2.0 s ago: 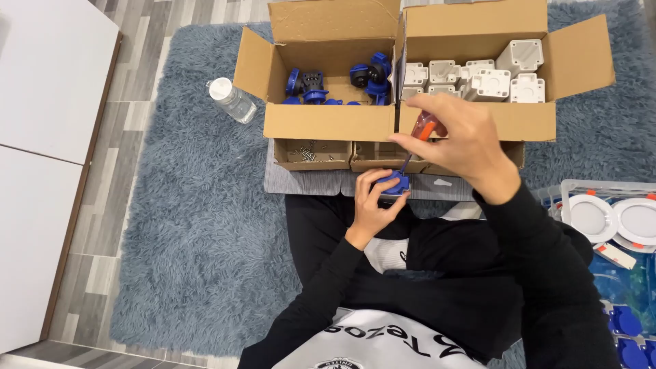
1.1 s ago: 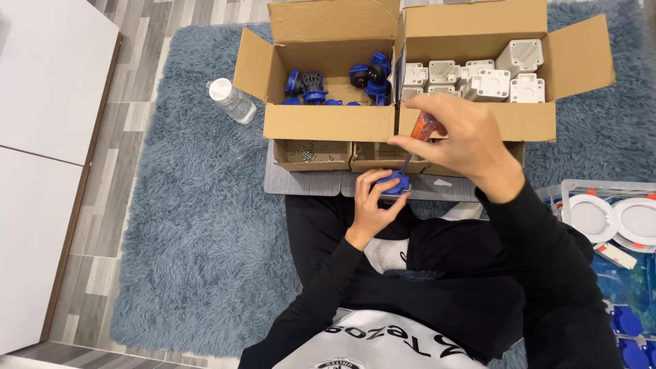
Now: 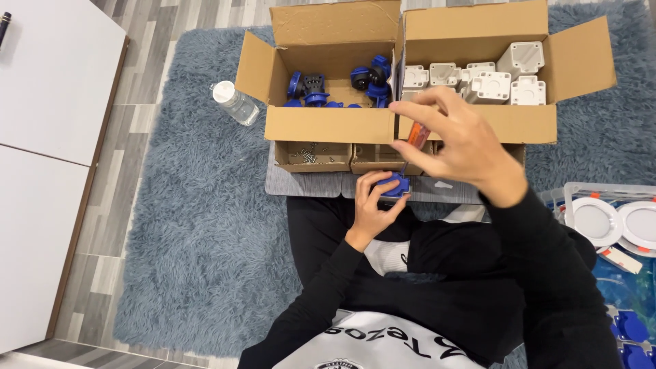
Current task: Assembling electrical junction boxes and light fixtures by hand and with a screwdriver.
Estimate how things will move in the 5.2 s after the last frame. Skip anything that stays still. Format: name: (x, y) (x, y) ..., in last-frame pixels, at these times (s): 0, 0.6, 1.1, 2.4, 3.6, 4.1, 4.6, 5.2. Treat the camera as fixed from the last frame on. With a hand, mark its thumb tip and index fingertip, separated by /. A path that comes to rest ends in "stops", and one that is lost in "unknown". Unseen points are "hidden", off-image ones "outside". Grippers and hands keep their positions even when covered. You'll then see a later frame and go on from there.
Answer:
orange-handled screwdriver: (416, 140) (417, 137) (415, 145) (429, 140) (364, 154) (384, 151) (449, 176) (455, 207)
small metal screw: hidden hidden hidden hidden hidden hidden (351, 175) (367, 204)
left hand: (408, 192)/(399, 181) (409, 192)/(399, 181) (406, 193)/(397, 180) (408, 192)/(398, 181) (409, 194)/(397, 186) (411, 195)/(402, 182) (363, 198)/(350, 181) (365, 206)/(366, 199)
right hand: (396, 141)/(392, 105) (394, 139)/(401, 104) (428, 153)/(395, 108) (419, 138)/(430, 98) (365, 156)/(375, 141) (389, 152)/(406, 136) (483, 176)/(500, 168) (485, 205)/(500, 199)

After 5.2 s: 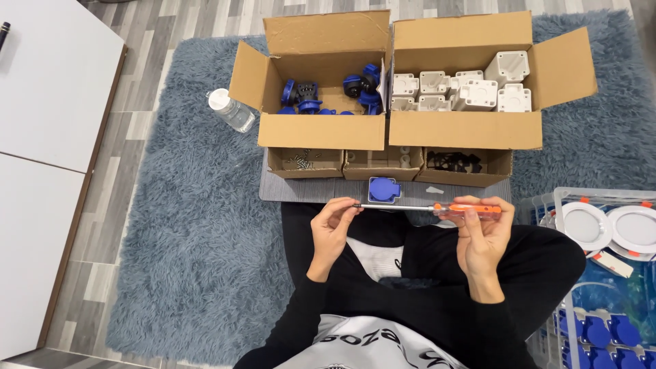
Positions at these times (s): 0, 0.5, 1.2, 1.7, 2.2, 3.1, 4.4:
orange-handled screwdriver: (443, 209) (442, 212) (451, 208) (491, 177) (469, 170) (434, 168) (428, 171)
small metal screw: (358, 206) (356, 209) (364, 213) (404, 195) (401, 193) hidden hidden
left hand: (356, 208)/(356, 201) (351, 208)/(347, 207) (361, 212)/(355, 214) (401, 214)/(391, 189) (403, 198)/(395, 187) stops
right hand: (472, 207)/(486, 201) (472, 211)/(486, 205) (473, 207)/(497, 189) (512, 176)/(566, 149) (481, 168)/(521, 137) (447, 177)/(454, 135) (410, 169)/(425, 137)

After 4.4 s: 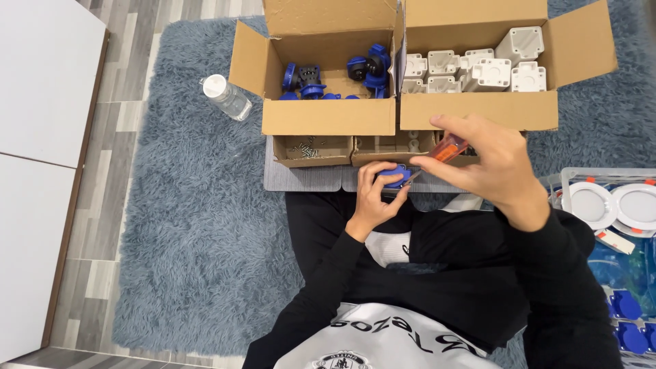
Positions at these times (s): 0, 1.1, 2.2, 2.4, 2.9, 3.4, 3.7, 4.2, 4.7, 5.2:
orange-handled screwdriver: (440, 155) (435, 150) (425, 157) (427, 163) (429, 158) (426, 169) (425, 161) (424, 172) (423, 163) (426, 169)
right hand: (420, 153)/(437, 119) (406, 143)/(428, 117) (400, 151)/(411, 121) (444, 170)/(409, 126) (404, 153)/(415, 124) (440, 183)/(408, 132) (420, 175)/(416, 133) (444, 183)/(407, 143) (423, 179)/(418, 137) (417, 177)/(432, 140)

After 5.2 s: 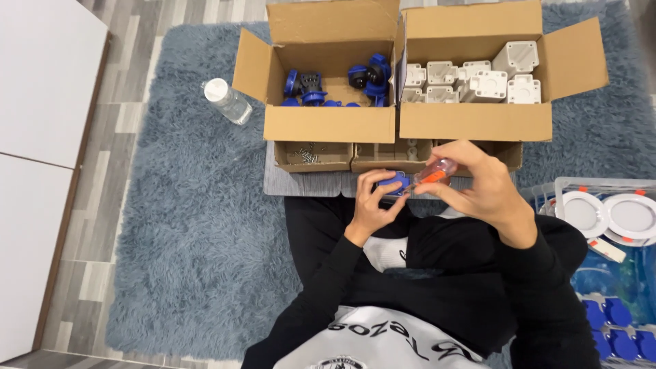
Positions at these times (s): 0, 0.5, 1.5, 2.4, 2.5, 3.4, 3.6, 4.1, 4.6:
orange-handled screwdriver: (429, 176) (390, 162) (423, 181) (444, 207) (445, 208) (455, 222) (462, 220) (417, 224) (363, 206)
small metal screw: hidden hidden (330, 171) (358, 202) (359, 202) (369, 211) (376, 220) hidden hidden
left hand: (408, 192)/(402, 183) (407, 194)/(401, 187) (343, 195)/(339, 178) (356, 206)/(360, 197) (357, 206)/(361, 199) (365, 213)/(369, 208) (372, 222)/(375, 217) (417, 237)/(415, 200) (376, 212)/(364, 186)
right hand: (420, 184)/(436, 148) (395, 171)/(420, 153) (456, 185)/(473, 175) (476, 212)/(490, 201) (476, 213)/(491, 202) (479, 230)/(499, 217) (490, 224)/(504, 209) (402, 229)/(415, 202) (405, 198)/(419, 171)

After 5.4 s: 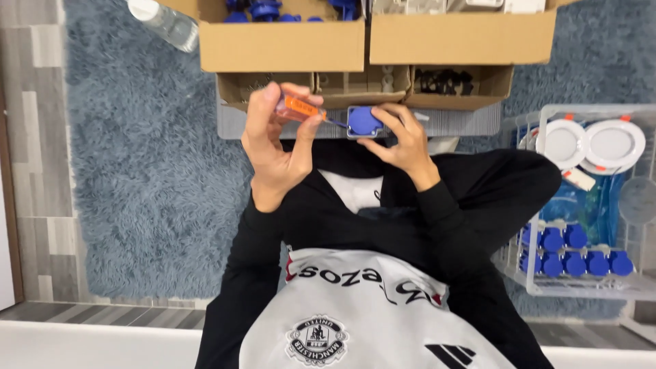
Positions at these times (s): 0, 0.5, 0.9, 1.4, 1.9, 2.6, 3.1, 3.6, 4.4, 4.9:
orange-handled screwdriver: (309, 111) (328, 104) (342, 105) (347, 112) (350, 116) (349, 121) (350, 117) stops
left hand: (318, 115)/(269, 80) (345, 117)/(319, 82) (362, 117)/(348, 80) (371, 122)/(359, 72) (344, 118)/(362, 78) (373, 138)/(373, 94) (367, 126)/(369, 87) (359, 124)/(366, 86) (364, 126)/(365, 85) (351, 114)/(368, 77)

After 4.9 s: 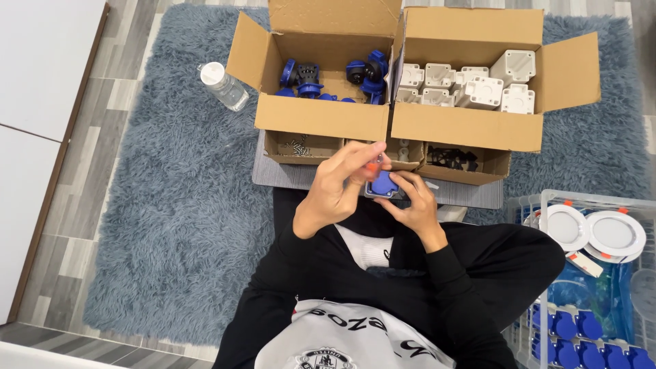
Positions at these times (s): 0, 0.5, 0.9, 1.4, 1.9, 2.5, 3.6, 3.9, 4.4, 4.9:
orange-handled screwdriver: (373, 166) (371, 167) (372, 167) (370, 172) (374, 168) (370, 166) (279, 142) (278, 141) (273, 142) (251, 160)
left hand: (374, 166)/(390, 140) (370, 169)/(390, 143) (374, 171)/(390, 142) (368, 174)/(386, 149) (386, 184)/(389, 144) (373, 172)/(382, 137) (296, 141)/(253, 126) (294, 140)/(255, 124) (291, 141)/(251, 120) (265, 154)/(192, 155)

